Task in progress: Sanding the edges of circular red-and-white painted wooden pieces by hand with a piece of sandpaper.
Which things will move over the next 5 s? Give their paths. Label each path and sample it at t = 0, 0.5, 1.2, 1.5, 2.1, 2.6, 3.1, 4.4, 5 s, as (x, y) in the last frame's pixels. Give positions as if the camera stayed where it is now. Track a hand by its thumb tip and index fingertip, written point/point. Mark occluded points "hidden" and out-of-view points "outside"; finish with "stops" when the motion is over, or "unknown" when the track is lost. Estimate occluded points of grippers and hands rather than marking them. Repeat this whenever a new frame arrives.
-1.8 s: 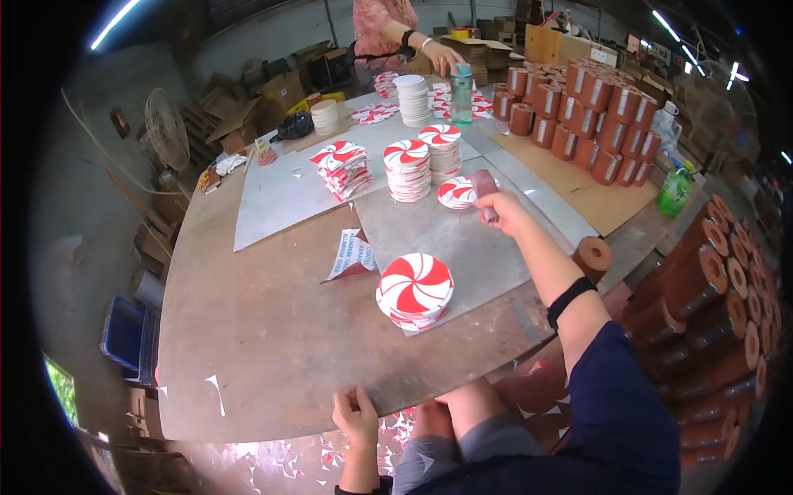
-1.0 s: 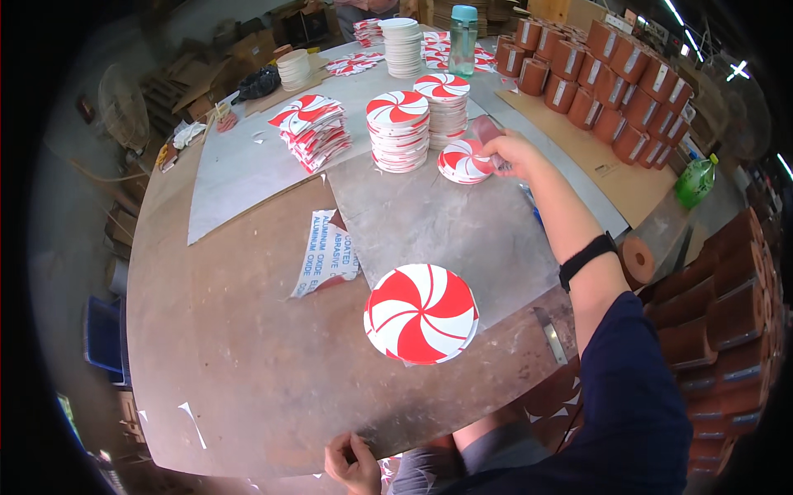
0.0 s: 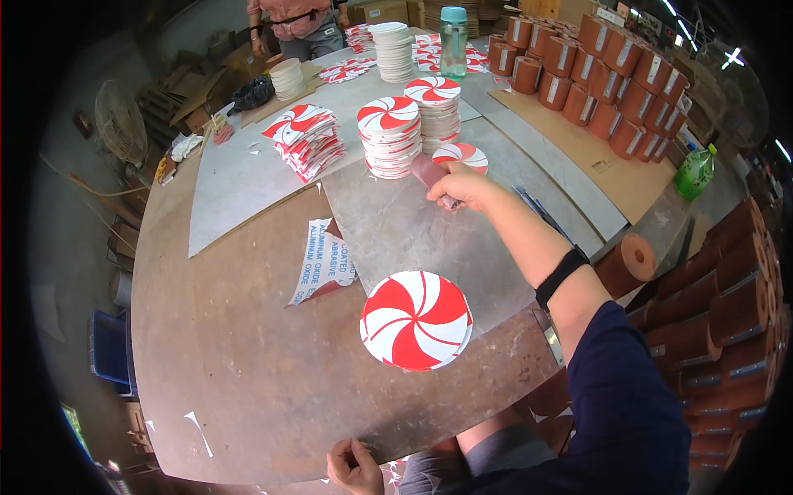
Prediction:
folded maroon sandpaper: (432, 177) (465, 158) (465, 284) (451, 306) (508, 494) outside outside outside outside
red-and-white swirl wooden disc: (416, 319) (416, 319) (413, 302) (411, 308) (405, 473) outside outside outside outside
left hand: (357, 443)/(353, 440) (358, 417)/(341, 403) (418, 320)/(363, 296) (424, 318)/(368, 297) (398, 464)/(363, 428) outside outside outside outside/(409, 491)
right hand: (429, 197)/(429, 181) (459, 190)/(452, 174) (463, 339)/(447, 283) (459, 342)/(448, 284) outside/(495, 486) outside outside outside outside

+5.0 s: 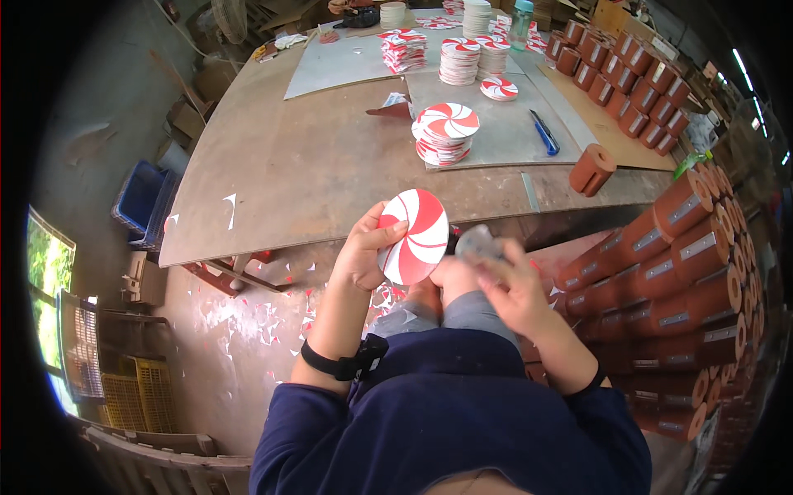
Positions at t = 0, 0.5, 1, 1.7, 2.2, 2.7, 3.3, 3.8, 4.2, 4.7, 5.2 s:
folded maroon sandpaper: (481, 247) (497, 232) (492, 216) (486, 237) (469, 236) (493, 202) (495, 232) (506, 225) (478, 261) (479, 259) (485, 251)
red-and-white swirl wooden disc: (413, 236) (423, 231) (426, 232) (422, 218) (427, 216) (440, 212) (431, 230) (423, 227) (415, 225) stops
left hand: (405, 224)/(407, 207) (413, 217)/(415, 204) (414, 219)/(413, 205) (409, 205)/(414, 199) (412, 203)/(420, 196) (421, 212)/(434, 198) (428, 238)/(427, 207) (417, 237)/(417, 201) (410, 234)/(412, 199) stops
right hand: (482, 274)/(469, 251) (477, 262)/(476, 232) (482, 251)/(472, 220) (468, 269)/(465, 237) (461, 259)/(455, 229) (481, 235)/(478, 203) (498, 254)/(485, 232) (496, 262)/(488, 232) (486, 277)/(469, 257) (476, 285)/(463, 259) (484, 281)/(466, 260)

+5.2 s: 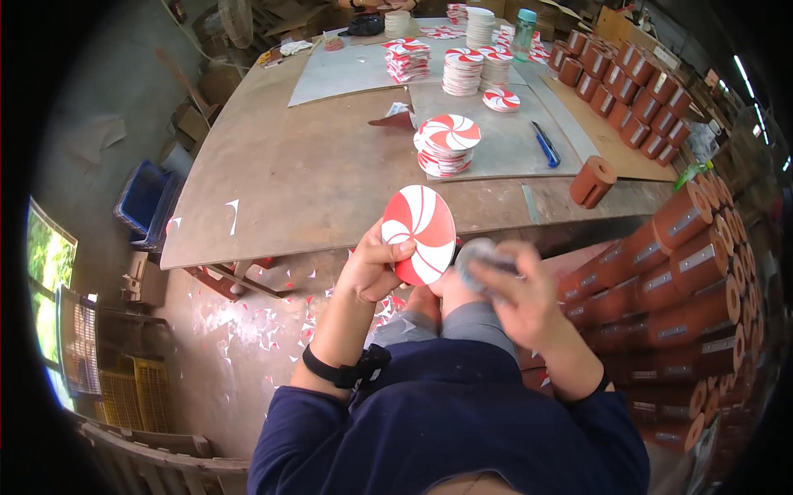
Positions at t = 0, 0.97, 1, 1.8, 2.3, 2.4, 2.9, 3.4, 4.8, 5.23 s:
folded maroon sandpaper: (484, 264) (485, 248) (493, 239) (486, 251) (523, 222) (519, 214) (524, 215) (517, 239) (488, 233) (501, 232)
red-and-white swirl wooden disc: (418, 235) (416, 218) (418, 219) (425, 217) (430, 218) (444, 224) (449, 257) (434, 255) (433, 239) (442, 236)
left hand: (410, 243)/(416, 209) (411, 224)/(417, 201) (414, 225)/(418, 202) (421, 222)/(423, 204) (427, 221)/(426, 204) (433, 224)/(436, 208) (438, 246)/(440, 222) (424, 243)/(429, 219) (420, 227)/(423, 215) (425, 228)/(432, 210)
right hand: (483, 292)/(465, 272) (480, 273)/(475, 246) (479, 270)/(476, 240) (463, 280)/(468, 248) (495, 241)/(504, 217) (491, 238)/(501, 211) (499, 248)/(504, 218) (513, 269)/(501, 244) (492, 266)/(484, 234) (479, 269)/(476, 243)

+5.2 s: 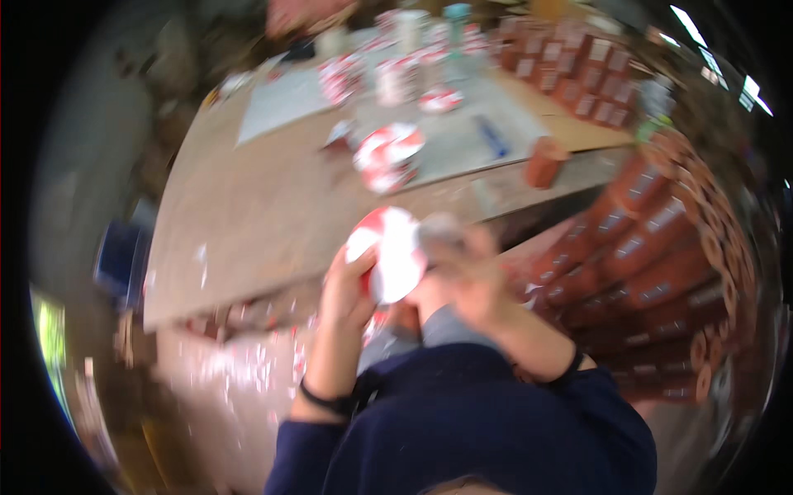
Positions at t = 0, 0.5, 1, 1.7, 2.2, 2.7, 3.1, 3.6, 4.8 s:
folded maroon sandpaper: (441, 238) (406, 270) (420, 246) (413, 246) (455, 235) (428, 263) (424, 266) (423, 278) (427, 247)
red-and-white swirl wooden disc: (387, 255) (347, 248) (362, 246) (353, 273) (390, 273) (377, 267) (376, 258) (365, 254) (370, 250)
left hand: (368, 251)/(372, 231) (335, 242)/(344, 227) (348, 244)/(357, 222) (345, 262)/(352, 238) (383, 266)/(382, 242) (368, 258)/(370, 239) (364, 249)/(368, 235) stops
right hand: (429, 280)/(418, 255) (413, 291)/(400, 268) (412, 274)/(411, 244) (412, 277)/(403, 245) (458, 264)/(444, 234) (433, 292)/(408, 271) (430, 293)/(405, 270) (430, 294)/(409, 275) (436, 269)/(419, 248)

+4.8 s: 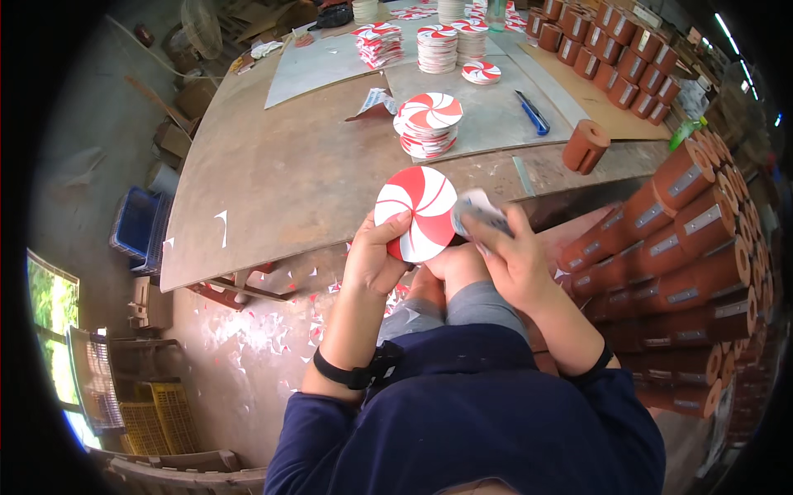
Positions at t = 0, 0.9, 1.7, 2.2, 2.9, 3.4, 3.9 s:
folded maroon sandpaper: (478, 217) (482, 234) (484, 237) (505, 227) (497, 214) (495, 198) (480, 217)
red-and-white swirl wooden disc: (416, 213) (415, 208) (423, 203) (422, 207) (430, 218) (436, 221) (414, 224)
left hand: (407, 210)/(414, 192) (409, 207)/(409, 188) (412, 200)/(418, 187) (413, 209)/(416, 193) (433, 222)/(397, 175) (427, 223)/(427, 195) (407, 227)/(403, 196)
right hand: (483, 241)/(470, 217) (484, 255)/(474, 232) (490, 258)/(473, 233) (494, 250)/(493, 229) (488, 245)/(482, 220) (489, 235)/(478, 202) (486, 245)/(469, 218)

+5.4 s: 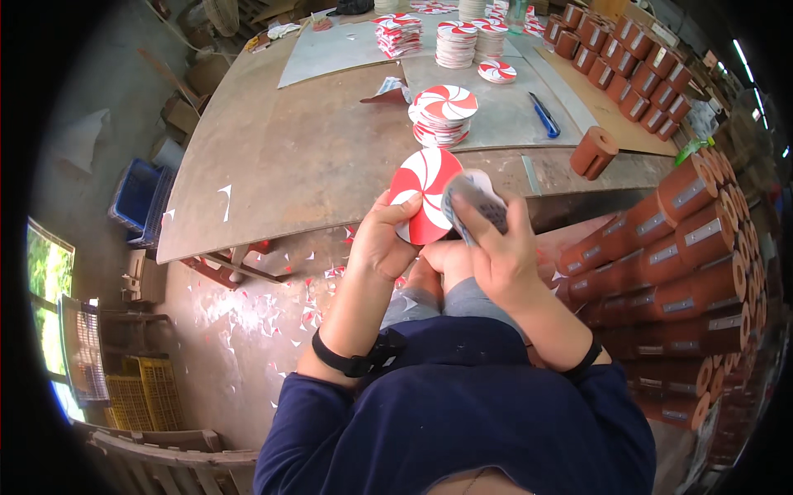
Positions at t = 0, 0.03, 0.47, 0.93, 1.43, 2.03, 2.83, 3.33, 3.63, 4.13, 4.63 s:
folded maroon sandpaper: (475, 205) (473, 213) (475, 217) (477, 217) (508, 192) (501, 218) (474, 218) (483, 227) (481, 215) (477, 229) (497, 185)
red-and-white swirl wooden disc: (426, 196) (424, 193) (427, 193) (421, 187) (445, 193) (434, 211) (425, 195) (419, 192) (432, 194) (417, 184) (440, 201)
left hand: (413, 195)/(415, 179) (411, 193)/(413, 178) (415, 191)/(416, 179) (412, 189)/(412, 177) (422, 195)/(429, 185) (423, 202)/(421, 181) (412, 194)/(414, 176) (407, 189)/(407, 173) (416, 192)/(411, 175) (405, 187)/(396, 172) (433, 205)/(430, 181)
right hand: (462, 243)/(457, 199) (464, 247)/(457, 208) (465, 245)/(461, 212) (465, 245)/(465, 212) (495, 210)/(489, 186) (493, 243)/(485, 213) (467, 246)/(458, 214) (472, 249)/(476, 215) (468, 242)/(470, 208) (489, 247)/(467, 223) (492, 219)/(488, 193)

